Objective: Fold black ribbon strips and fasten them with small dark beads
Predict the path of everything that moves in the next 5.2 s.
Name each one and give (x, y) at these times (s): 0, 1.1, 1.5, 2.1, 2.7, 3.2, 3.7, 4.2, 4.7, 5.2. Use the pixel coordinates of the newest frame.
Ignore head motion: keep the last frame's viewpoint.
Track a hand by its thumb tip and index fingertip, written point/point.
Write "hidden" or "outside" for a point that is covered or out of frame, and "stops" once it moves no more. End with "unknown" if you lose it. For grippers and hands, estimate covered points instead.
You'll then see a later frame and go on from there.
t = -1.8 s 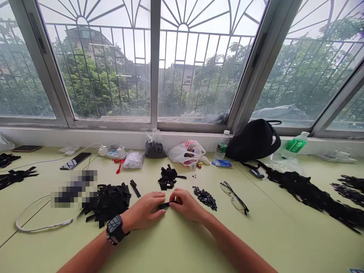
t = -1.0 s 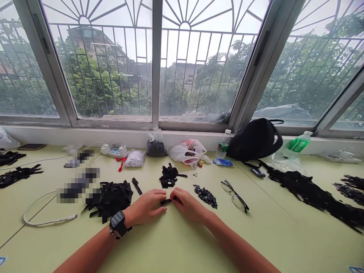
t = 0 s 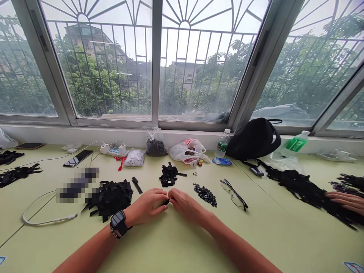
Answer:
black ribbon strip: (167, 202) (168, 203) (170, 197) (168, 197) (167, 196) (169, 182) hidden hidden hidden hidden
black ribbon strip: (137, 186) (137, 186) (137, 186) (137, 186) (137, 186) (137, 186) (137, 186) (137, 186) (130, 179) (139, 184)
left hand: (169, 208)/(173, 205) (168, 201)/(170, 202) (167, 197)/(170, 198) (167, 196)/(169, 193) (166, 196)/(167, 196) (164, 192)/(165, 193) (153, 188)/(155, 187) (146, 189)/(142, 188) (136, 187)/(136, 189) (137, 186)/(136, 186)
right hand: (173, 200)/(170, 202) (169, 200)/(169, 200) (173, 191)/(169, 195) (169, 199)/(171, 204) (171, 200)/(170, 197) (175, 192)/(172, 182) (175, 196)/(173, 195) (175, 196)/(174, 197) stops

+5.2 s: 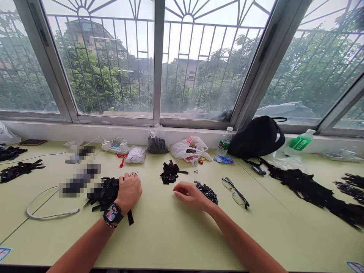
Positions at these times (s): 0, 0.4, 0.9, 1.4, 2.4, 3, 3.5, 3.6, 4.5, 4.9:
black ribbon strip: (140, 180) (149, 185) (162, 193) (167, 200) (174, 196) (171, 196) (172, 194) (173, 194) (174, 194) (174, 197)
left hand: (138, 183)/(137, 183) (155, 179)/(160, 179) (164, 192)/(169, 191) (169, 201)/(170, 193) (170, 196)/(166, 199) (170, 198)/(167, 203) (170, 197)/(165, 203) (171, 197)/(165, 204) (170, 201)/(171, 194) (171, 200)/(165, 206)
right hand: (175, 194)/(175, 195) (175, 193)/(174, 194) (173, 197)/(173, 197) (173, 196)/(177, 202) (169, 198)/(172, 203) (171, 198)/(174, 201) (172, 194)/(172, 190) (171, 197)/(171, 195) (173, 198)/(177, 202) (174, 198)/(179, 202)

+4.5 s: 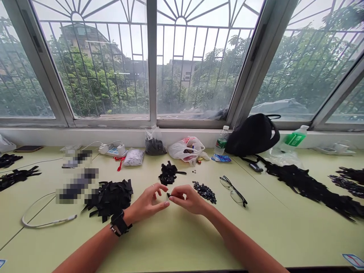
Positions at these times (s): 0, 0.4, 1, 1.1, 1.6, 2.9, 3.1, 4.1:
black ribbon strip: (169, 196) (169, 199) (169, 201) (169, 200) (167, 199) (164, 207) stops
left hand: (169, 203)/(169, 195) (169, 201)/(165, 208) (169, 203)/(165, 208) (168, 202)/(164, 208) (163, 199)/(160, 204) (163, 202)/(159, 207) stops
right hand: (172, 199)/(176, 204) (173, 199)/(178, 203) (170, 203)/(174, 207) (171, 201)/(175, 205) (183, 183)/(184, 186) (189, 186)/(195, 192) (189, 185)/(196, 192) unknown

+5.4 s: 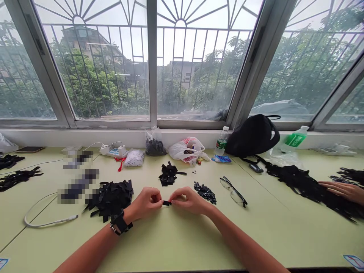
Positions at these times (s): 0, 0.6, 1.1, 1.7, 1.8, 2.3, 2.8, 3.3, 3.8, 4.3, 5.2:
black ribbon strip: (166, 203) (166, 203) (165, 204) (166, 201) (167, 201) (166, 199) (168, 198) (168, 193) (167, 196) stops
left hand: (162, 202)/(160, 206) (162, 202)/(159, 207) (162, 203)/(155, 207) (164, 202)/(157, 206) (166, 203)/(162, 205) (167, 199)/(168, 200) (164, 198)/(165, 199) (161, 194)/(165, 194) (159, 195)/(163, 195) (164, 202)/(170, 197) (165, 202)/(170, 203)
right hand: (175, 203)/(169, 205) (174, 204)/(167, 205) (173, 202)/(169, 204) (166, 206)/(166, 203) (166, 206)/(166, 203) (171, 198)/(174, 202) (176, 197)/(181, 201) (177, 193)/(181, 197) (176, 196)/(180, 200) (176, 196)/(176, 197) (174, 200)/(168, 199)

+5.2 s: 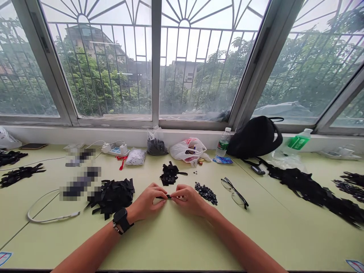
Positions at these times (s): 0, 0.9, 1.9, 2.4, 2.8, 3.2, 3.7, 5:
right hand: (175, 200)/(169, 198) (175, 202)/(171, 203) (174, 202)/(171, 204) (174, 202)/(172, 205) (174, 201)/(172, 205) (174, 202)/(171, 204) (173, 200)/(168, 197) (171, 203)/(165, 202)

